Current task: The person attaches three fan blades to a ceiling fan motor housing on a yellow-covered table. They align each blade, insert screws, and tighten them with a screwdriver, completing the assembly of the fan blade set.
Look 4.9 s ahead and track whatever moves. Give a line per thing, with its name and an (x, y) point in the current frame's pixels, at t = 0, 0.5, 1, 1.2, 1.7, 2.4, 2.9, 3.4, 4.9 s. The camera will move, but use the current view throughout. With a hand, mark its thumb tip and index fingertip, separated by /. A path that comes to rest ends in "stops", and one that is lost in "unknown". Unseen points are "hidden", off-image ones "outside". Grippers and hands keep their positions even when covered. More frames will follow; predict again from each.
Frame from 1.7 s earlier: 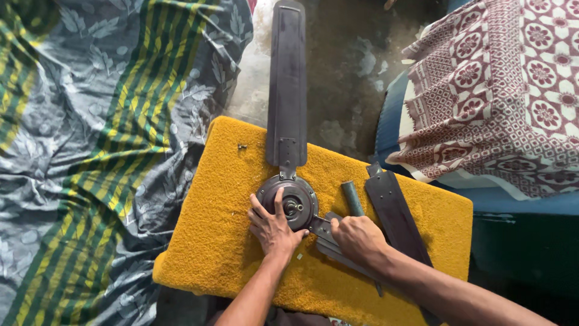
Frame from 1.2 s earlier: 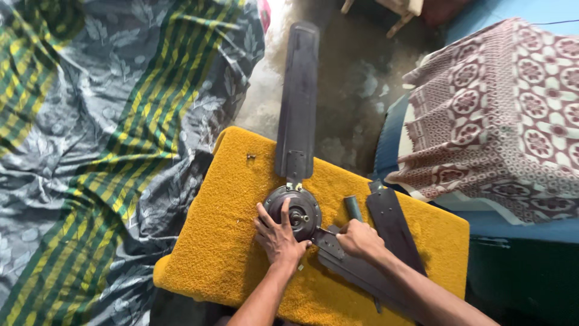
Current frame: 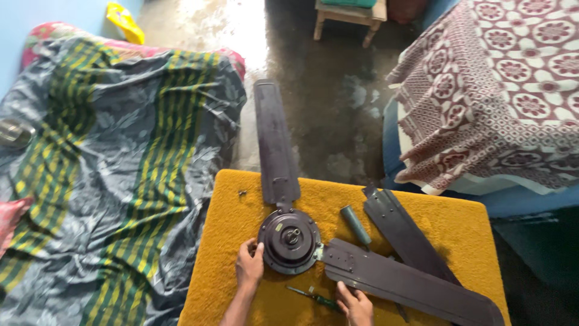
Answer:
dark ceiling fan motor with two attached blades: (289, 241) (295, 244) (297, 253) (291, 256) (281, 259) (280, 247) (275, 247) (270, 245) (274, 226)
left hand: (262, 244)/(254, 239) (290, 221)/(270, 215) (285, 237)/(272, 227) (276, 245)/(263, 235) (266, 269)/(258, 262) (273, 260)/(258, 265) (276, 268)/(249, 269) (253, 236)/(240, 226) (261, 219)/(246, 208)
right hand: (341, 280)/(342, 281) (365, 281)/(366, 275) (372, 276)/(378, 263) (372, 263)/(374, 257) (326, 192)/(323, 190) (300, 177)/(304, 172) (247, 198)/(242, 194) (308, 218)/(305, 222) (315, 232)/(314, 224)

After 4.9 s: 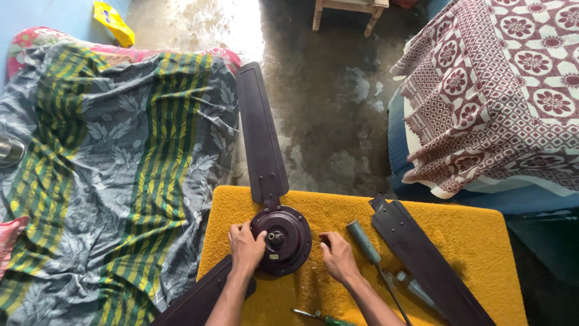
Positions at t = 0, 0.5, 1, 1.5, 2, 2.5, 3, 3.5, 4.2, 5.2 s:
dark ceiling fan motor with two attached blades: (279, 240) (289, 236) (302, 246) stops
dark fan blade: (432, 267) (445, 263) (436, 269) (369, 262) (317, 306) outside outside outside outside outside
green-handled screwdriver: (324, 319) (324, 319) (324, 319) (324, 319) (333, 308) (391, 274) (378, 268) (366, 266) (358, 269) (365, 278)
left hand: (264, 233)/(249, 221) (299, 260)/(276, 245) (361, 257)/(350, 250) (348, 155)/(334, 156) (334, 244)/(327, 227) (332, 267)/(327, 260) (331, 275)/(325, 268) (328, 284)/(329, 274) (311, 287)/(312, 283) (313, 290)/(303, 281)
right hand: (322, 244)/(321, 235) (401, 261)/(421, 227) (408, 279)/(420, 222) (407, 231)/(399, 215) (350, 318)/(349, 306) (403, 289)/(406, 286) (389, 282)/(393, 278) (378, 268)/(375, 285) (363, 280)/(366, 280) (373, 293)/(375, 275)

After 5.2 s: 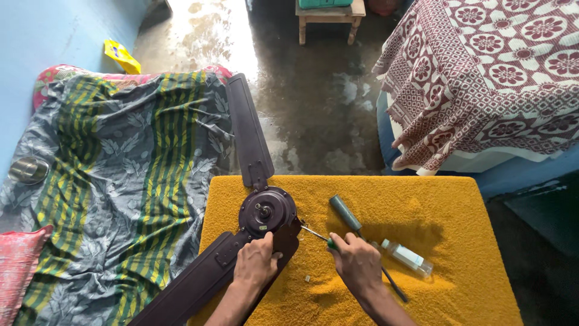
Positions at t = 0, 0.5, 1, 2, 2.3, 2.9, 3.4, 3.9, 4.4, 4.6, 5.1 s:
dark fan blade: (249, 288) (245, 284) (245, 284) (231, 287) (233, 278) (234, 280) (230, 285) (226, 278) (234, 255) (253, 248) (307, 223)
green-handled screwdriver: (329, 242) (329, 241) (320, 240) (341, 216) (348, 202) (332, 228) (327, 231) (321, 230) (351, 241) (354, 253) hidden
left hand: (279, 254)/(269, 246) (283, 256)/(276, 250) (280, 251)/(273, 246) (296, 252)/(297, 244) (308, 259)/(278, 219) (294, 238)/(270, 233) (293, 247)/(276, 244) (286, 239)/(270, 235) (275, 195)/(256, 194) (276, 176)/(263, 179) (256, 164)/(260, 166)
right hand: (328, 248)/(331, 234) (329, 249)/(333, 247) (322, 238)/(329, 241) (321, 224)/(333, 221) (330, 219)/(342, 213) (337, 233)/(341, 231) (333, 237)/(337, 240) (328, 227)/(323, 242) (356, 250)/(361, 253) (359, 259)/(363, 255) (343, 219)/(331, 229)

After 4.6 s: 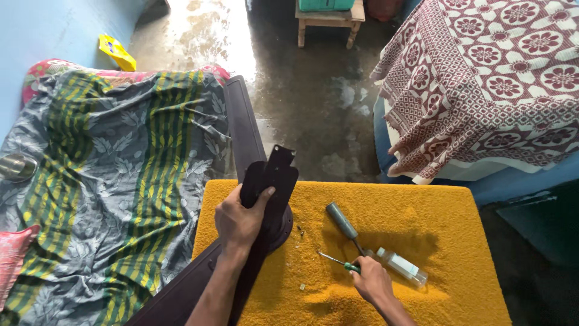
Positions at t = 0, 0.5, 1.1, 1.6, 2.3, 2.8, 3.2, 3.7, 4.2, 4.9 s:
dark fan blade: (246, 263) (302, 236) (350, 277) (350, 280) (339, 271) (339, 270) (335, 266) (353, 247) (365, 237) (354, 241)
small metal screw: (299, 229) (299, 229) (299, 229) (299, 229) (286, 232) (281, 227) (284, 223) (278, 221) (275, 217) hidden
left hand: (272, 188)/(259, 190) (252, 175)/(256, 176) (277, 262)/(281, 270) (283, 273)/(286, 271) (284, 260)/(287, 261) (295, 246)/(297, 246) (296, 243)/(298, 245) (293, 240)/(297, 239) (295, 236)/(298, 234) (295, 241)/(300, 235)
right hand: (352, 270)/(356, 266) (338, 231)/(326, 241) (359, 257)/(362, 260) (320, 239)/(322, 232) (280, 234)/(280, 226) (271, 226)/(269, 219) (272, 223)/(269, 218) (268, 221)/(263, 219) (266, 219)/(261, 217) (274, 222)/(273, 218)

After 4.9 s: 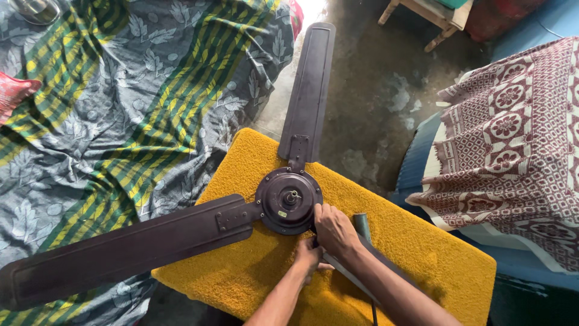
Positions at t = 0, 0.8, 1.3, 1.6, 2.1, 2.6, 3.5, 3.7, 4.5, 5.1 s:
dark fan blade: (389, 276) (390, 283) (390, 282) (380, 287) (404, 283) (394, 279) (392, 280) (389, 282) (357, 298) (357, 301)
left hand: (324, 245)/(330, 240) (331, 244)/(332, 241) (328, 243)/(330, 243) (330, 242)/(332, 242) (331, 239)/(334, 240) (330, 239)/(332, 241) (328, 240)/(331, 244) (329, 241)/(331, 245) (321, 261)/(320, 267) (320, 264)/(317, 272)
right hand: (323, 221)/(324, 216) (318, 219)/(328, 219) (322, 219)/(322, 215) (318, 218)/(323, 215) (313, 212)/(326, 220) (314, 214)/(327, 218) (314, 215)/(325, 223) (317, 213)/(327, 222) (331, 230)/(341, 232) (336, 223)/(339, 217)

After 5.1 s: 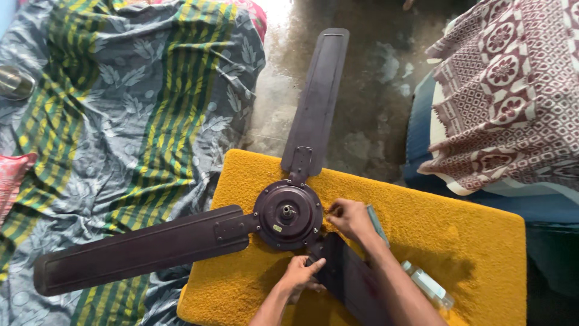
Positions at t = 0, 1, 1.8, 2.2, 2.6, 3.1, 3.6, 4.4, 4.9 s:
dark fan blade: (362, 290) (380, 300) (380, 300) (380, 300) (380, 300) (380, 300) (381, 309) (366, 310) (366, 310)
small metal screw: (327, 215) (303, 240) (304, 236) (301, 238) (300, 239) stops
left hand: (324, 260)/(324, 267) (282, 229)/(247, 186) (284, 230)/(254, 183) (283, 231)/(254, 183) (282, 232)/(253, 184) (283, 232)/(254, 184) (277, 233)/(255, 182) (279, 235)/(260, 181) (280, 233)/(257, 186)
right hand: (328, 218)/(330, 211) (302, 241)/(301, 237) (299, 234)/(307, 244) (297, 236)/(308, 244) (298, 236)/(307, 244) (306, 234)/(313, 244) (373, 269)/(369, 263) (377, 254)/(385, 254) (345, 247)/(349, 237)

